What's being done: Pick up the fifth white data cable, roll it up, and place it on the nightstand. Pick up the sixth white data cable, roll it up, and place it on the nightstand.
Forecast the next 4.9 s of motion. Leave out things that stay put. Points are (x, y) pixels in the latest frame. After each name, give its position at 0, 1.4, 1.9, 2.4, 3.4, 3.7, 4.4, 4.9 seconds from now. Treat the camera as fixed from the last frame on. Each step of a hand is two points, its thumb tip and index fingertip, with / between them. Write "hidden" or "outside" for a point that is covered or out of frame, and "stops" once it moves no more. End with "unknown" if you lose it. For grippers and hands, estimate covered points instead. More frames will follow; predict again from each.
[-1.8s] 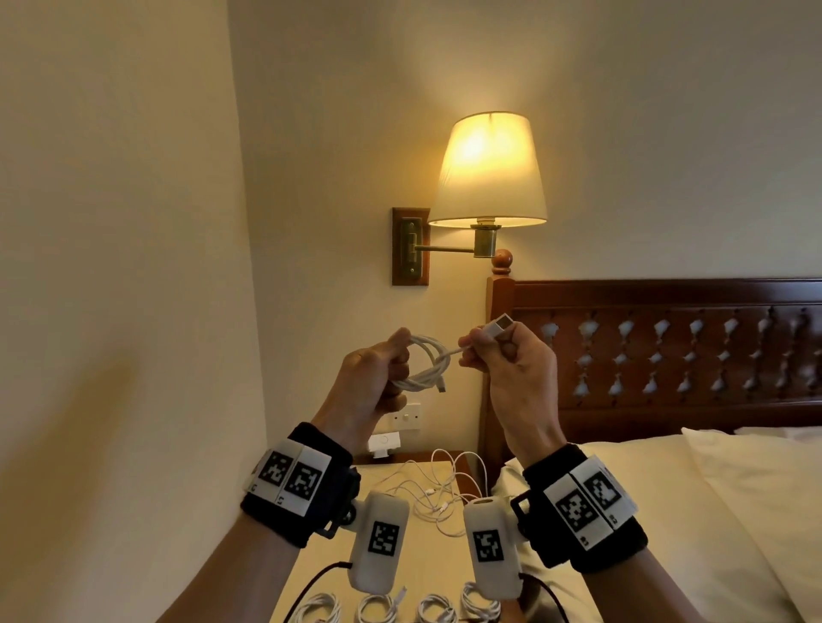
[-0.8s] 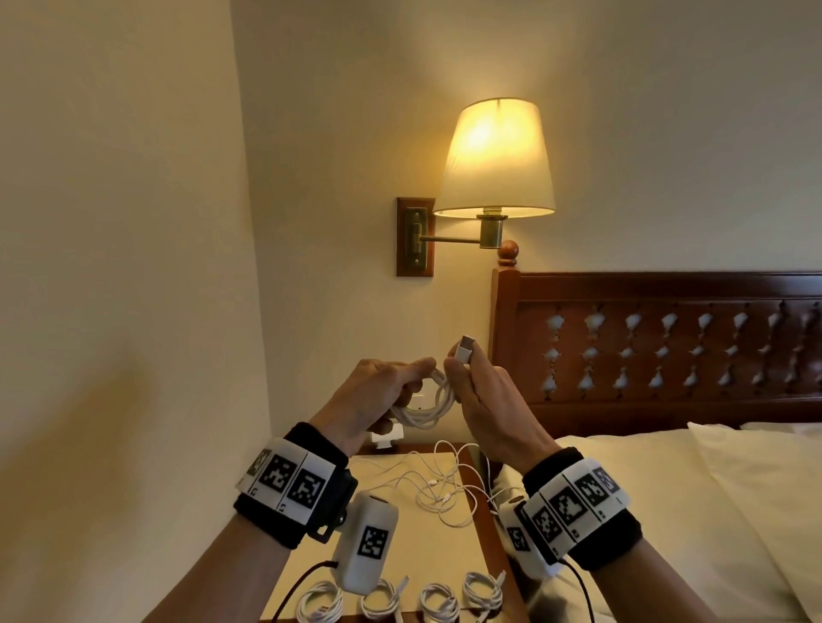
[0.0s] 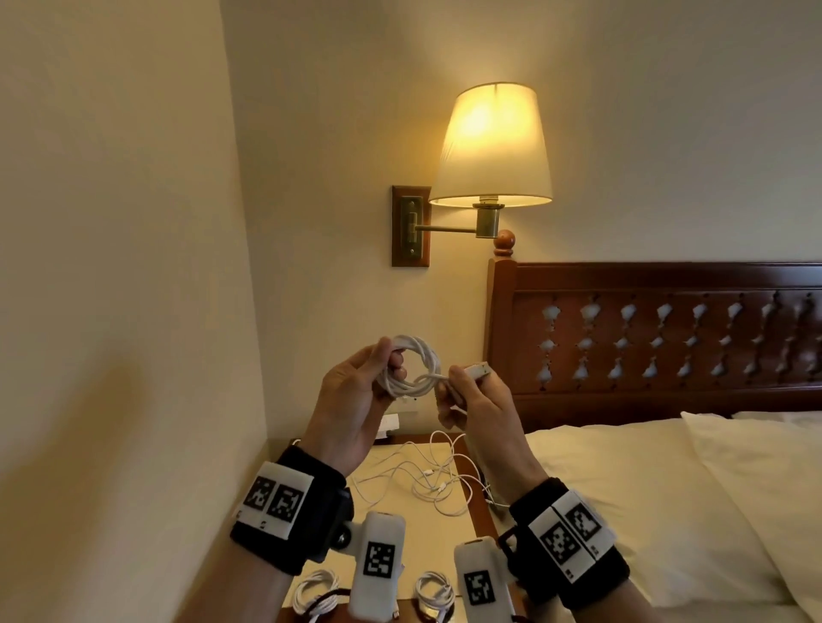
white data cable: (411, 366) hidden hidden (459, 537) stops
white data cable: hidden (407, 471) (407, 471) (407, 471) hidden hidden (391, 234) (391, 146)

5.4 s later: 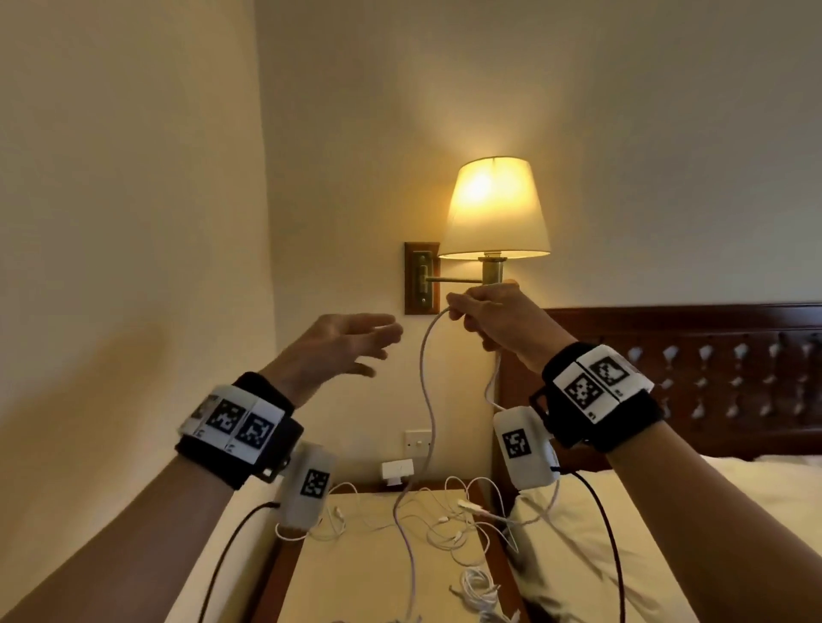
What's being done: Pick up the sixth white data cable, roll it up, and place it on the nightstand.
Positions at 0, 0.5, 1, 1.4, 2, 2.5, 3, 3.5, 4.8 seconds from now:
white data cable: (434, 324) (426, 350) (431, 381) (402, 384) (444, 410) (432, 349) (374, 409) (362, 394) (366, 368)
left hand: (401, 329)/(402, 325) (400, 361)/(399, 368) (415, 390)/(427, 406) (326, 359)/(332, 371) (407, 400)/(410, 424) (415, 346)/(427, 351) (300, 375)/(278, 381) (287, 395)/(289, 421) (276, 381)/(282, 390)
right hand: (448, 291)/(445, 315) (456, 365)/(458, 369) (447, 375)/(446, 396) (486, 389)/(504, 422) (489, 390)/(479, 429) (436, 413)/(411, 442) (411, 378)/(411, 411) (428, 369)/(445, 399) (452, 353)/(465, 389)

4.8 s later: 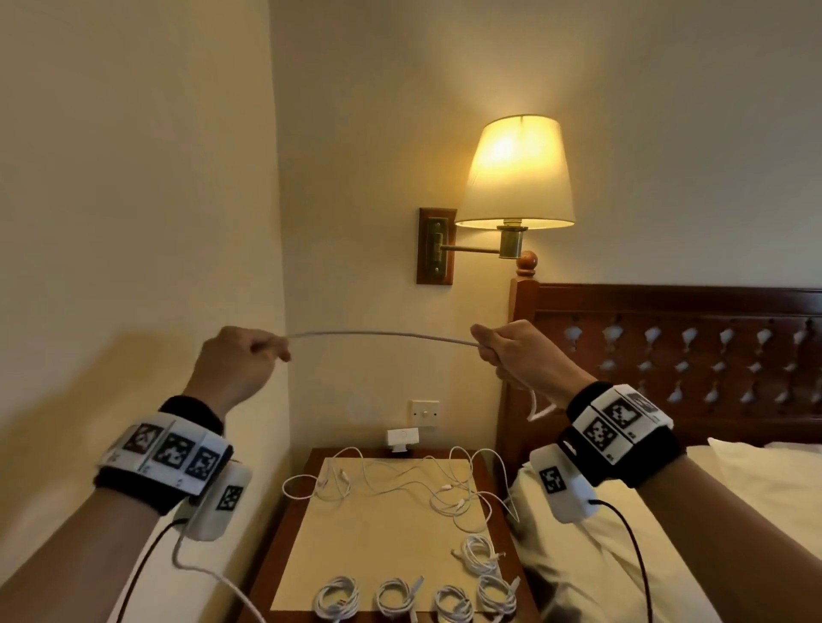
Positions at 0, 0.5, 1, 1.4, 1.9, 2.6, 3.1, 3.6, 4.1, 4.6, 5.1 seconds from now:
white data cable: (379, 334) (422, 343) (427, 349) (426, 342) (433, 329) (476, 364) (463, 368) (455, 367) (493, 356) (468, 366) (454, 374)
left hand: (284, 343)/(291, 352) (417, 336)/(417, 359) (344, 385)/(341, 362) (403, 342)/(414, 368) (406, 387)/(412, 404) (475, 325)/(468, 346) (449, 322)/(454, 349) (443, 328)/(451, 352) (475, 463)/(454, 491) (471, 323)/(466, 346) (445, 330)/(443, 356)
right hand: (471, 322)/(483, 360) (426, 321)/(436, 359) (454, 321)/(463, 356) (462, 334)/(462, 360) (499, 301)/(489, 315) (482, 330)/(457, 356) (481, 327)/(459, 346) (475, 329)/(464, 342) (501, 322)/(489, 334) (475, 335)/(452, 356) (474, 334)/(463, 350)

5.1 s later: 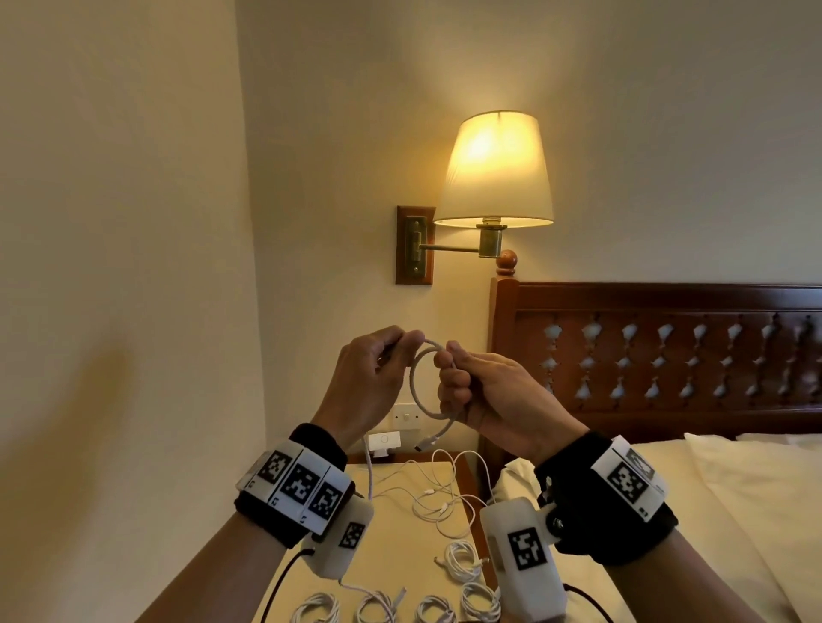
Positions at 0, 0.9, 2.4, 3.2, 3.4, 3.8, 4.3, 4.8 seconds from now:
white data cable: (432, 383) (462, 394) (466, 385) (461, 370) (481, 353) (451, 378) (435, 398) (450, 393)
left hand: (422, 336)/(420, 364) (461, 369)/(450, 392) (463, 368)/(455, 383) (390, 385)/(383, 416) (384, 436)/(377, 464) (462, 425)/(447, 444) (449, 380)/(437, 355) (419, 367)/(440, 391)
right hand: (453, 339)/(441, 357) (453, 341)/(432, 362) (460, 337)/(439, 364) (483, 332)/(477, 341) (503, 319)/(493, 327) (453, 341)/(442, 371) (441, 358)/(421, 388) (459, 346)/(456, 372)

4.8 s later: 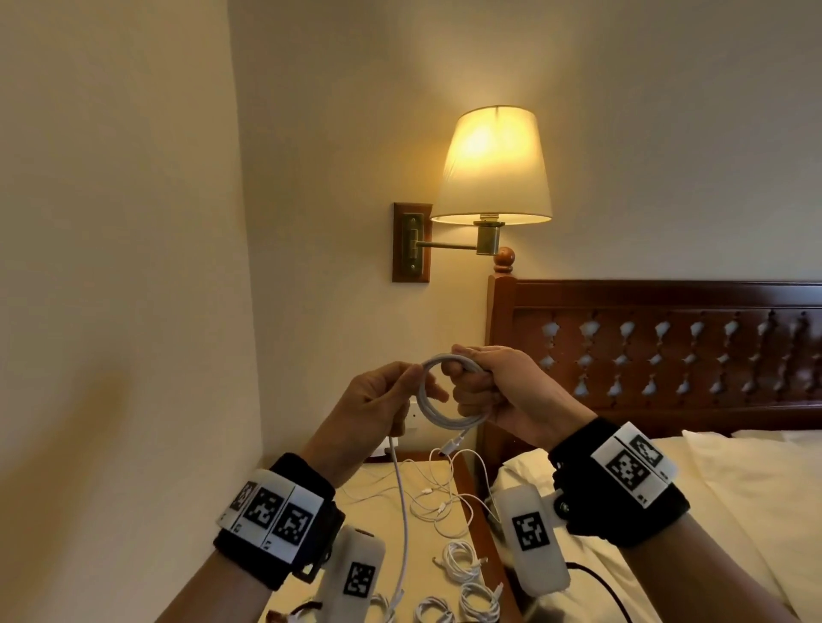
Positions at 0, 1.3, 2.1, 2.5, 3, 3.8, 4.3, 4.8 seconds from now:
white data cable: (450, 392) (428, 390) (410, 379) (412, 382) (413, 382) (459, 379) (460, 387) (453, 424)
left hand: (417, 366)/(439, 390) (405, 352)/(415, 395) (381, 341)/(389, 378) (387, 335)/(391, 371) (397, 329)/(399, 377) (395, 386)/(407, 410) (464, 486)/(444, 506) (423, 383)/(417, 403)
right hand: (458, 344)/(456, 370) (465, 350)/(452, 363) (428, 413)/(428, 359) (437, 429)/(419, 386) (428, 382)/(419, 393) (489, 343)/(472, 360) (468, 353)/(448, 373) (464, 371)/(464, 411)

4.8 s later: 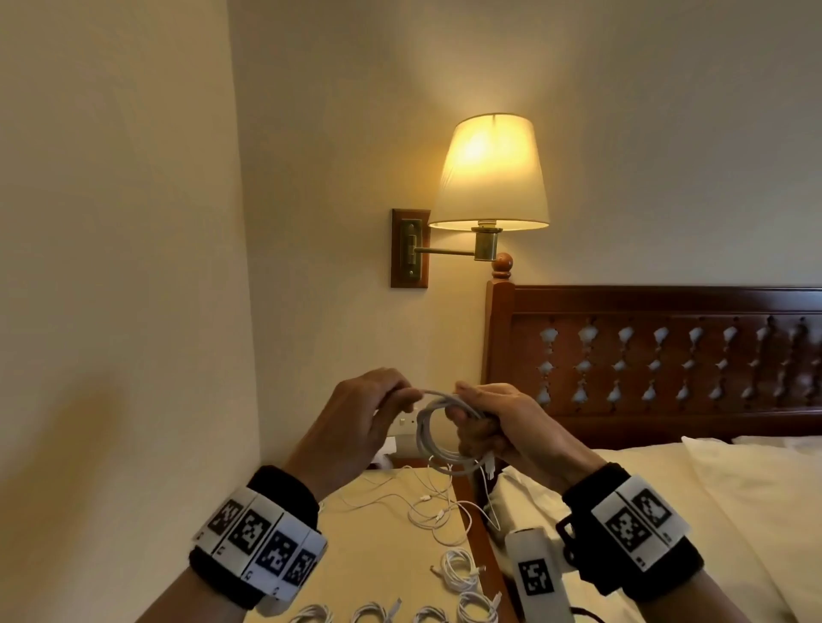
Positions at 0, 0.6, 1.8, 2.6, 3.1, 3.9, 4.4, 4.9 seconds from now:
white data cable: (448, 432) (439, 389) (446, 350) (437, 396) (409, 363) (423, 360) (424, 370) (431, 384)
left hand: (417, 390)/(413, 410) (392, 365)/(400, 365) (393, 449)/(407, 482) (430, 345)/(431, 391) (376, 324)/(385, 367) (383, 328)/(397, 366) (392, 337)/(400, 376) (408, 340)/(423, 388)
right hand: (459, 379)/(459, 419) (465, 347)/(464, 372) (469, 304)/(463, 331) (446, 329)/(436, 361) (457, 404)/(442, 360) (447, 380)/(427, 377) (457, 360)/(438, 348) (428, 357)/(427, 339)

